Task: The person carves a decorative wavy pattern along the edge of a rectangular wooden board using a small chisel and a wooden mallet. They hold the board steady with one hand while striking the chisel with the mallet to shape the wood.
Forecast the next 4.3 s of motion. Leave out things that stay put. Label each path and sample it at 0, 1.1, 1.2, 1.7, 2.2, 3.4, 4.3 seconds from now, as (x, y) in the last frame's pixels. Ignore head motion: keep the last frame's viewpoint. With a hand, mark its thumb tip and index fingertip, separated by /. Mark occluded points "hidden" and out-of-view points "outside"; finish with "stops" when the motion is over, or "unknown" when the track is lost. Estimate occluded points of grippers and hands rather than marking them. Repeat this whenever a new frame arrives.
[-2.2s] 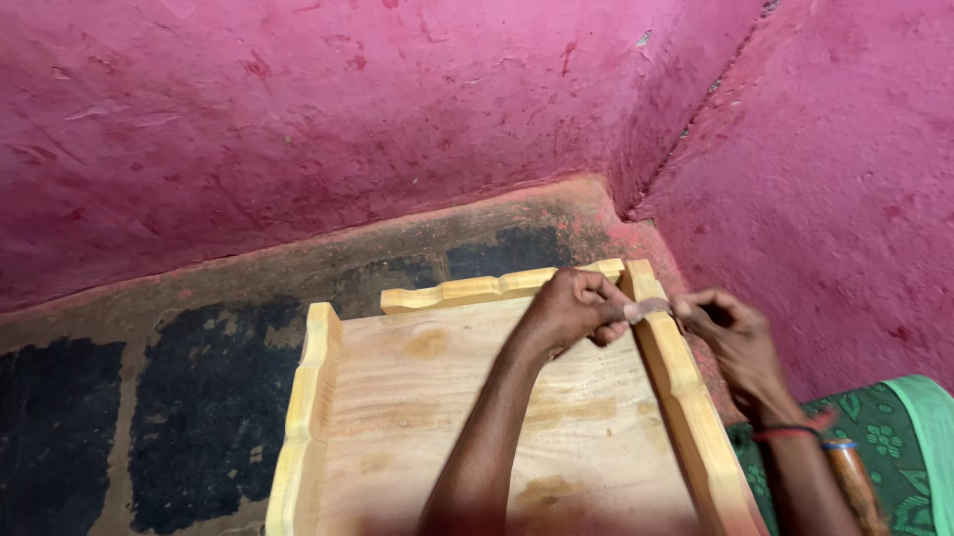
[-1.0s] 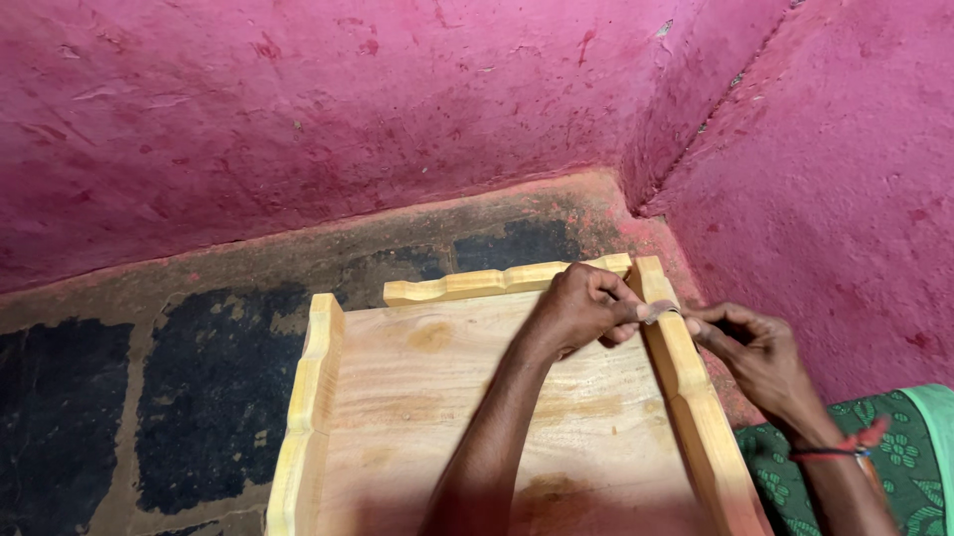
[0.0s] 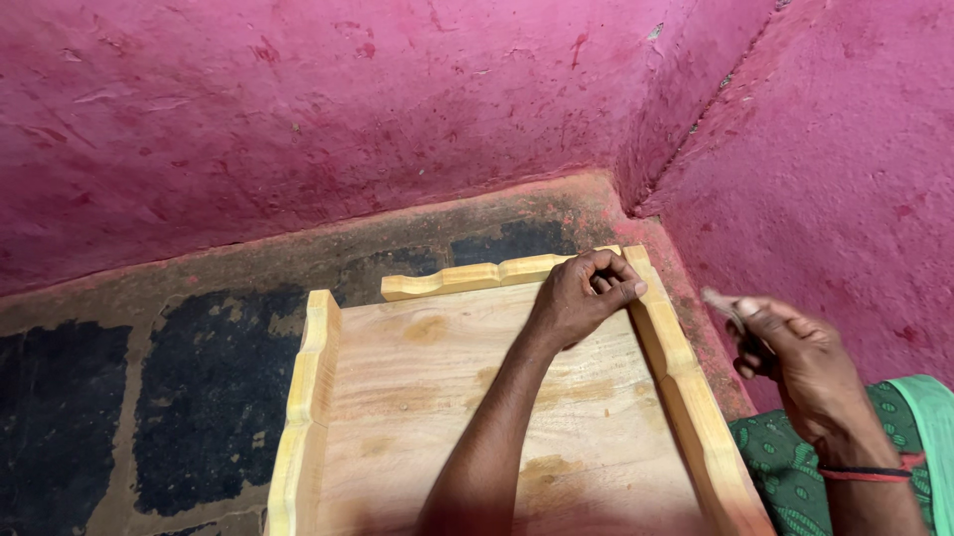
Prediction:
thin flat abrasive strip: (724, 305) (663, 294) (653, 296) (660, 292) (672, 292) (689, 238) (641, 245)
left hand: (644, 292)/(628, 292) (632, 288)/(623, 272) (635, 285)/(628, 270) (633, 279)/(625, 266) (636, 283)/(628, 268) (635, 262)/(631, 251) (643, 284)/(620, 268)
right hand: (749, 309)/(723, 305) (676, 284)/(688, 293) (671, 283)/(685, 289) (684, 278)/(699, 290) (686, 273)/(700, 285) (703, 247)/(704, 232) (692, 250)/(635, 236)

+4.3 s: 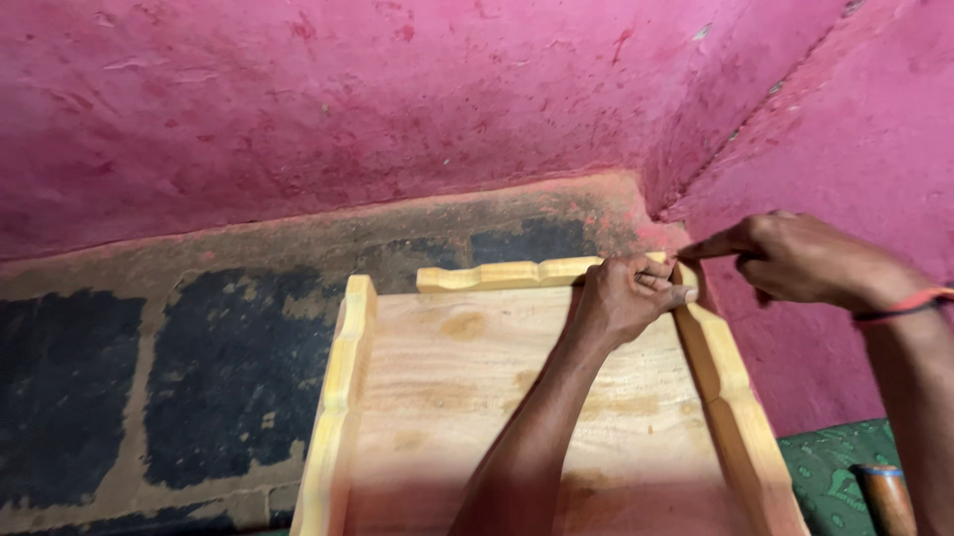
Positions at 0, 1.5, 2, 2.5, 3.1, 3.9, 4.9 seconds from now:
wooden board with wavy side rails: (537, 417) (537, 417) (537, 417) (542, 419) (562, 416) (555, 416) (547, 401)
short wavy wooden strip: (541, 272) (541, 272) (544, 274) (541, 270) (520, 275) stops
thin flat abrasive strip: (692, 258) (666, 267) (685, 261) (678, 262) (701, 258) (692, 255) (710, 247)
left hand: (690, 298)/(664, 278) (686, 296)/(646, 290) (649, 286)/(581, 255) (638, 276)/(573, 264) (631, 286)/(558, 241) (687, 314)/(615, 245) (699, 317)/(612, 235)
right hand: (747, 267)/(685, 247) (737, 280)/(669, 260) (714, 287)/(662, 260) (652, 323)/(668, 231) (702, 300)/(689, 237) (703, 277)/(685, 238) (731, 251)/(694, 237)

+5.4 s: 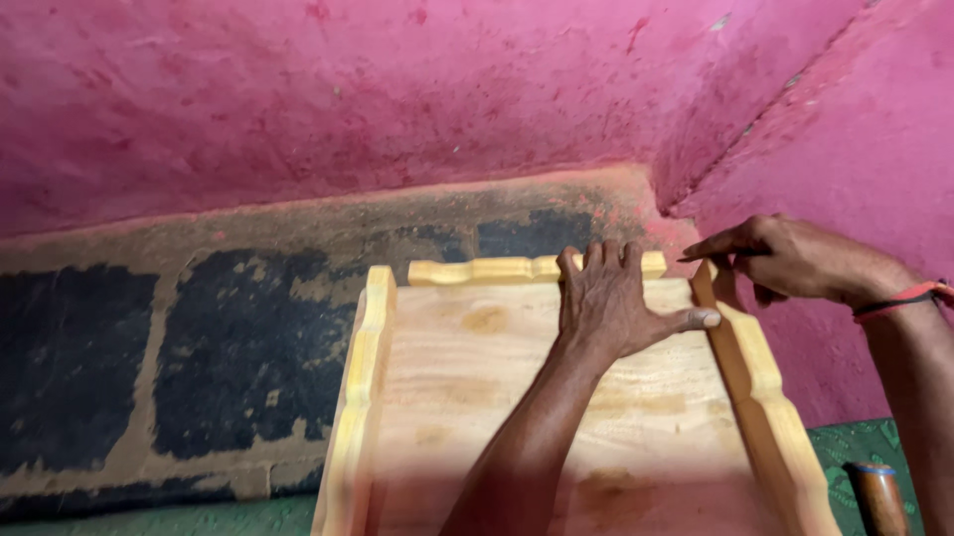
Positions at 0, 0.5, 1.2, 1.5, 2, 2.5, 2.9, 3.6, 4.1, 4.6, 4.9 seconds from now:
thin flat abrasive strip: (704, 258) (720, 257) (694, 264) (702, 265) (691, 272) (719, 263) (688, 275) (697, 270) (695, 270) (724, 261) (714, 263)
left hand: (720, 334)/(627, 241) (710, 336)/(626, 267) (709, 329)/(621, 258) (707, 332)/(620, 264) (707, 336)/(620, 253) (708, 329)/(621, 261) (710, 335)/(623, 251) (710, 330)/(624, 256) (706, 334)/(621, 249) (704, 329)/(618, 264) (703, 330)/(617, 264)
right hand: (745, 271)/(696, 254) (780, 282)/(704, 255) (737, 281)/(681, 264) (743, 284)/(687, 259) (733, 278)/(680, 261) (736, 281)/(692, 261) (735, 281)/(690, 260) (727, 284)/(693, 269) (732, 276)/(693, 260) (741, 291)/(693, 265) (737, 284)/(691, 261)

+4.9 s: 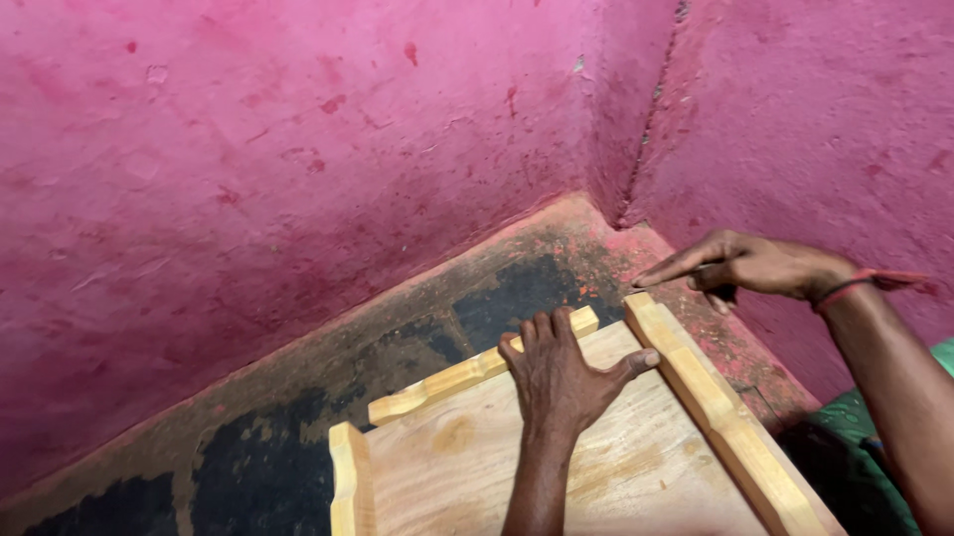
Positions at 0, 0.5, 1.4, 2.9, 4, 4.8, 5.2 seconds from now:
thin flat abrasive strip: (656, 283) (639, 303) (644, 299) (640, 309) (648, 299) (639, 306) (634, 301)

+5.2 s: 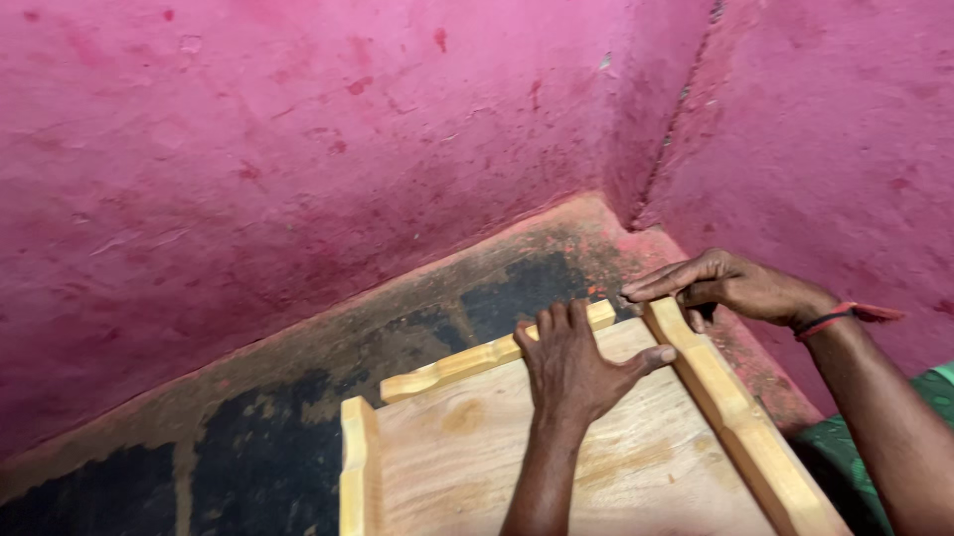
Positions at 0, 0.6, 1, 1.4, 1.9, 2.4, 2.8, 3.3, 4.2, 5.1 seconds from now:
thin flat abrasive strip: (648, 299) (657, 292) (660, 294) (685, 282) (684, 288) (674, 280) (695, 284) (655, 291) (652, 296) (672, 286)
right hand: (699, 311)/(653, 301) (691, 304)/(649, 293) (706, 299)/(661, 296) (714, 296)/(670, 283) (699, 296)/(662, 283) (688, 293)/(659, 288) (697, 294)/(659, 284) (697, 306)/(658, 300) (692, 302)/(648, 295) (700, 290)/(659, 279)

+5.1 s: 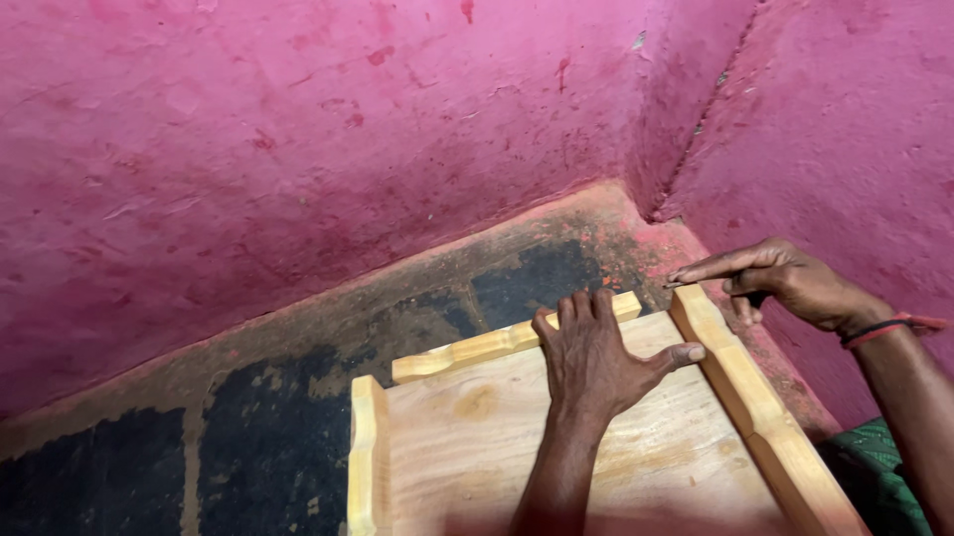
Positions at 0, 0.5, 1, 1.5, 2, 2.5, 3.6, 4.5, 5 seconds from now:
thin flat abrasive strip: (695, 280) (686, 275) (688, 278) (710, 267) (679, 279) (708, 269) (686, 275) (664, 285) (687, 262)
right hand: (723, 286)/(681, 272) (726, 281)/(686, 274) (727, 282)/(681, 272) (728, 271)/(688, 270) (725, 285)/(682, 282) (732, 276)/(687, 271) (744, 291)/(673, 263) (706, 289)/(657, 271) (734, 254)/(677, 262)

